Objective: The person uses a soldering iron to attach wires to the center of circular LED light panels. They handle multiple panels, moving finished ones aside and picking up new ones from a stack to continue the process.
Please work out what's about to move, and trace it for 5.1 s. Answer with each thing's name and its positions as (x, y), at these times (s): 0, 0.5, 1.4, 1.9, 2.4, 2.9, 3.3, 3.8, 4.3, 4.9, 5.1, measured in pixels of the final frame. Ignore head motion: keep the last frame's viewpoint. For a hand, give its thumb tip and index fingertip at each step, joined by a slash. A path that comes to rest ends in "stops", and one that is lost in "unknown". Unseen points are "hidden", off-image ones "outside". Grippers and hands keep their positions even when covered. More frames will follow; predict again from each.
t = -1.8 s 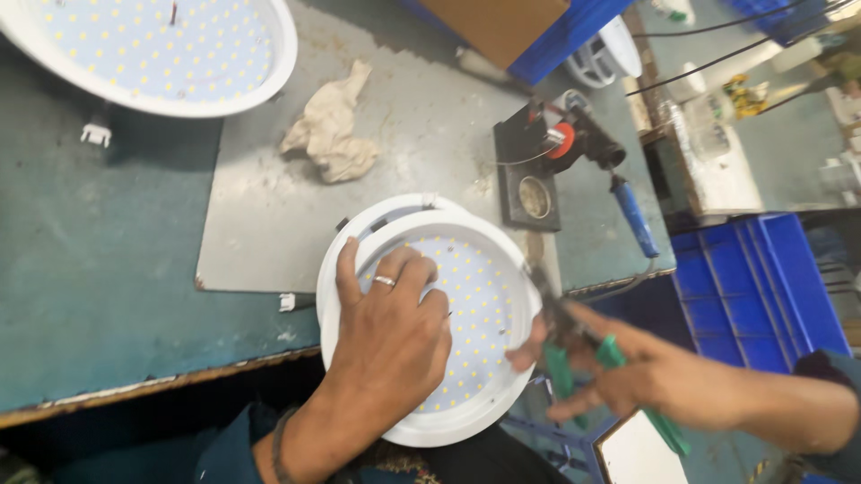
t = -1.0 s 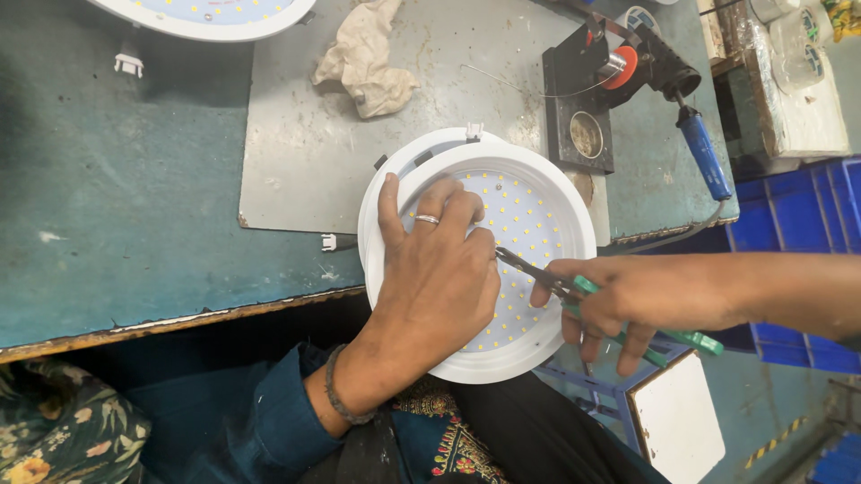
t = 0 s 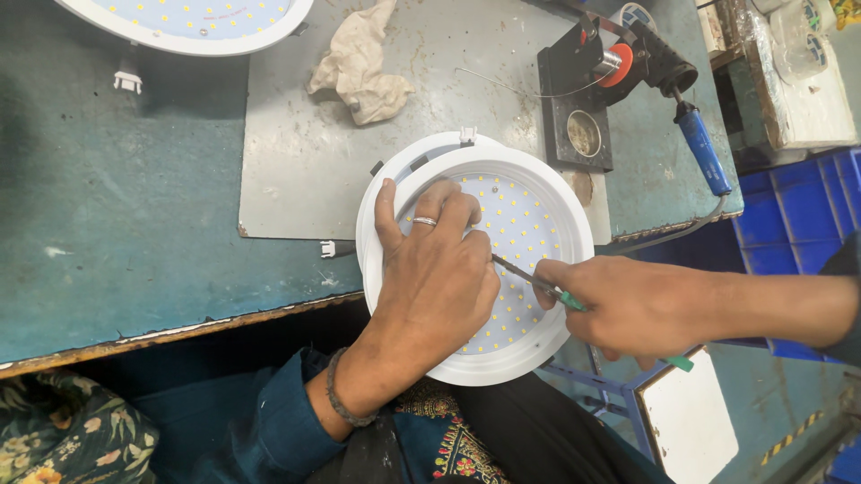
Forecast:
green-handled wire stripper: (570, 300) (565, 302) (489, 59) (456, 53) stops
round white LED panel: (486, 263) (481, 263) (485, 269) (470, 283) (424, 272) (451, 243) (461, 236) (458, 236) (458, 235) (472, 234) (474, 234)
left hand: (485, 266)/(473, 261) (483, 266)/(469, 259) (465, 280)/(471, 262) (358, 260)/(370, 201) (448, 196)/(467, 178) (451, 260)/(449, 256) (463, 252)/(454, 255) stops
right hand: (575, 319)/(548, 305) (565, 343)/(518, 303) (497, 98)/(484, 54) (502, 107)/(481, 56) (524, 236)/(519, 182) (536, 246)/(541, 219) (536, 249)/(544, 231) (535, 249)/(540, 225) (535, 249)/(537, 224) (646, 215)/(648, 187) (656, 192)/(644, 181)

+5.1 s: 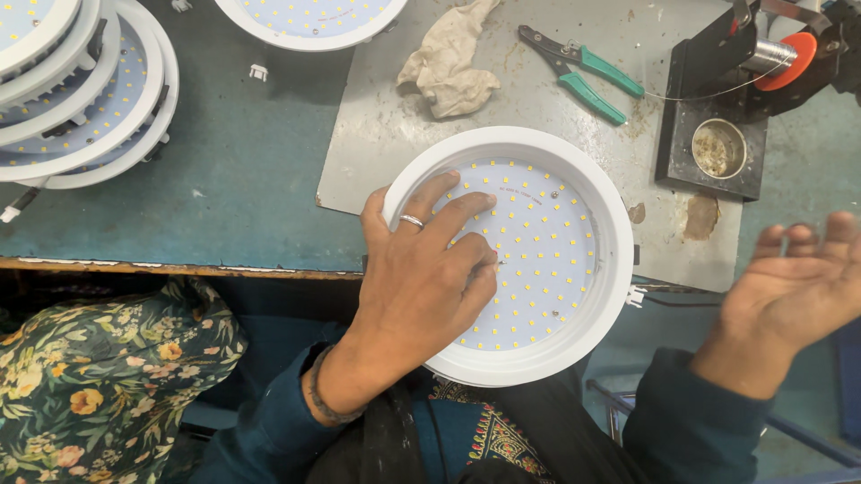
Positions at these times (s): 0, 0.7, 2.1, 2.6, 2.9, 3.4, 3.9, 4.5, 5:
blue soldering iron: hidden outside (726, 315) (698, 308) (715, 310) (779, 305) (688, 286) (662, 292) (673, 285)
round white LED panel: (507, 255) (469, 261) (446, 255) (442, 257) (443, 257) (432, 269) (398, 308) outside outside
round white LED panel: (311, 9) (311, 9) (311, 9) (311, 9) (311, 9) (311, 9) (311, 9) (311, 9) outside
left hand: (487, 269)/(479, 269) (473, 271)/(463, 266) (465, 264)/(457, 251) (462, 256)/(455, 249) (466, 258)/(458, 247) (455, 244)/(449, 229) (422, 174)/(412, 144) outside (327, 4)/outside
right hand: outside/(850, 232) outside (758, 290)/(757, 309) (729, 298)/(726, 303) (751, 304)/(748, 304) (783, 328)/(798, 286) (662, 328)/(703, 286) (619, 323)/(659, 276) (614, 312)/(658, 273)

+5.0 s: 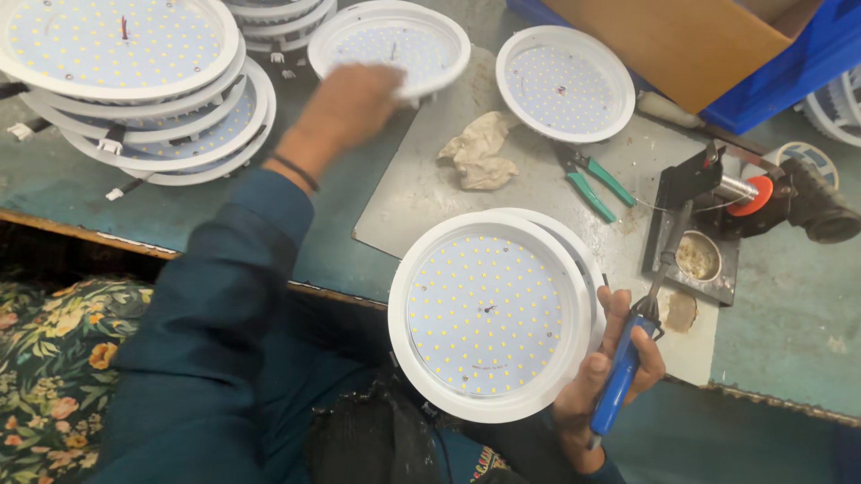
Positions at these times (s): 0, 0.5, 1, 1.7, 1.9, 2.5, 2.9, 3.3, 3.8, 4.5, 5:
blue soldering iron: (639, 329) (643, 334) (635, 335) (625, 330) (627, 321) (636, 314) (629, 355) (665, 312) (645, 313) (636, 311) (634, 310)
round white LED panel: (488, 317) (493, 318) (492, 321) (483, 320) (481, 309) (492, 296) (511, 296) (529, 293) (526, 293) (520, 290) (516, 289)
round white LED panel: hidden (397, 51) (397, 51) (507, 48) (568, 69) (576, 112) stops
left hand: (406, 99)/(400, 77) (337, 2)/outside (350, 4)/outside (481, 112)/(477, 113) (545, 108)/(540, 108) (484, 316)/(481, 295) (512, 295)/(504, 295) (527, 290)/(521, 289) (522, 290)/(519, 289) (521, 296)/(519, 290) (520, 288)/(513, 286)
right hand: (596, 357)/(632, 331) (596, 357)/(638, 333) (588, 356)/(633, 336) (574, 351)/(621, 330) (568, 346)/(622, 321) (566, 332)/(631, 316) (560, 361)/(627, 354) (590, 339)/(661, 309) (583, 337)/(644, 312) (578, 338)/(636, 312) (577, 340)/(633, 312)

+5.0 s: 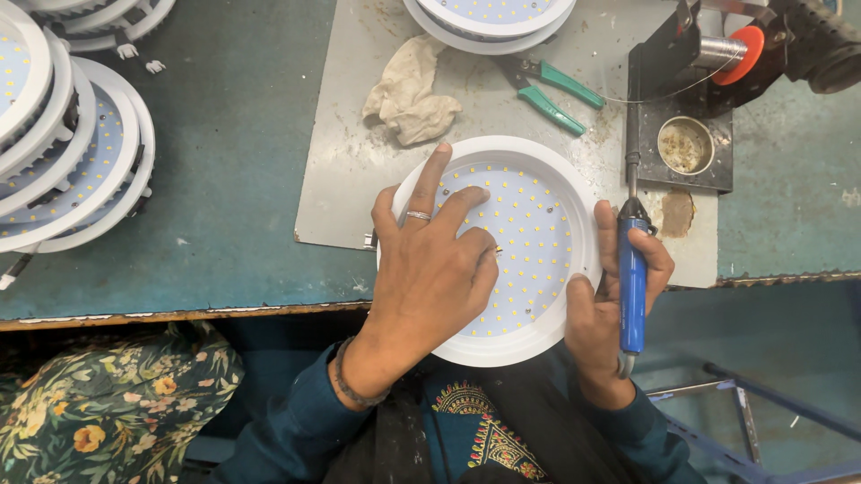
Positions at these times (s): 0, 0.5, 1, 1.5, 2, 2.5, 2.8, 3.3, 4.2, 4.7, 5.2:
blue soldering iron: (634, 231) (632, 234) (632, 235) (632, 234) (636, 232) (641, 233) (642, 230) (677, 255) (764, 155) (752, 151) (771, 306)
round white LED panel: (490, 250) (487, 252) (487, 253) (489, 250) (490, 248) (492, 246) (493, 244) (494, 253) (501, 271) (497, 271) (500, 261)
left hand: (488, 254)/(480, 252) (488, 256)/(495, 258) (487, 282)/(502, 259) (489, 266)/(470, 268) (494, 267)/(491, 265) (497, 262)/(490, 258) (497, 262)/(485, 260) (491, 266)/(479, 262) (505, 276)/(494, 272) (502, 274)/(491, 270) (506, 267)/(494, 265)
right hand: (578, 279)/(630, 237) (576, 279)/(630, 238) (577, 281)/(630, 240) (577, 278)/(631, 239) (579, 278)/(634, 238) (582, 277)/(637, 241) (582, 274)/(639, 238) (636, 277)/(688, 252) (752, 131)/(751, 130) (731, 130)/(738, 127) (756, 276)/(761, 264)

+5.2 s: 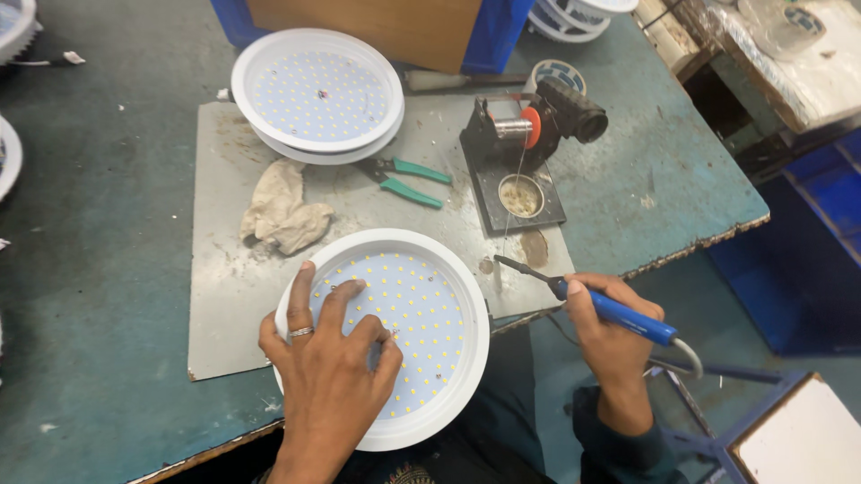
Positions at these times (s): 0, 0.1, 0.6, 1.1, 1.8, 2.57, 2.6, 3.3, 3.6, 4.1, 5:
blue soldering iron: (592, 300) (595, 304) (615, 288) (617, 284) (622, 285) (658, 288) (660, 293) (551, 323) (544, 332) (554, 325) (552, 327)
round white LED panel: (382, 339) (382, 337) (379, 335) (378, 334) (378, 334) (379, 334) (378, 333) (384, 330) (385, 329) (389, 327) (392, 325)
right hand: (574, 281)/(574, 271) (581, 286)/(582, 277) (605, 269)/(600, 266) (610, 264)/(604, 262) (617, 267)/(609, 265) (679, 283)/(661, 281) (683, 288)/(663, 285) (551, 314)/(538, 311) (543, 323)/(531, 316) (556, 315)/(543, 311) (556, 317)/(541, 311)

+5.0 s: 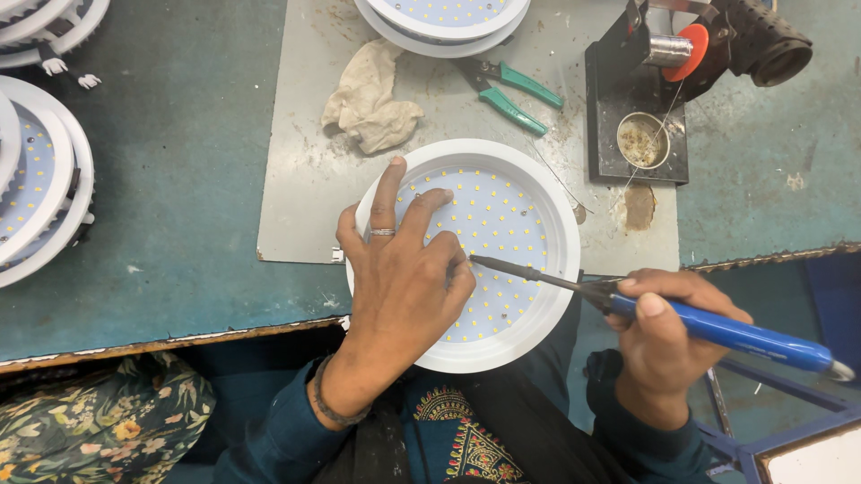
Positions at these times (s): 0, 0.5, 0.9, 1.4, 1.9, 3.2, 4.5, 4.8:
blue soldering iron: (646, 308) (650, 310) (643, 323) (603, 333) (667, 225) (642, 231) (640, 226) (674, 258)
round white LED panel: (464, 255) (466, 257) (464, 258) (466, 261) (486, 270) (499, 258) stops
left hand: (460, 268)/(447, 269) (460, 268)/(449, 267) (460, 268)/(449, 267) (466, 269)/(453, 248) (453, 403)/(467, 375) (489, 271)/(491, 265) (484, 268)/(481, 267) (483, 268)/(478, 268)
right hand: (657, 299)/(636, 286) (658, 295)/(637, 290) (659, 312)/(640, 296) (601, 363)/(613, 311) (646, 257)/(676, 214) (577, 283)/(634, 242) (579, 273)/(628, 237) (632, 276)/(673, 246)

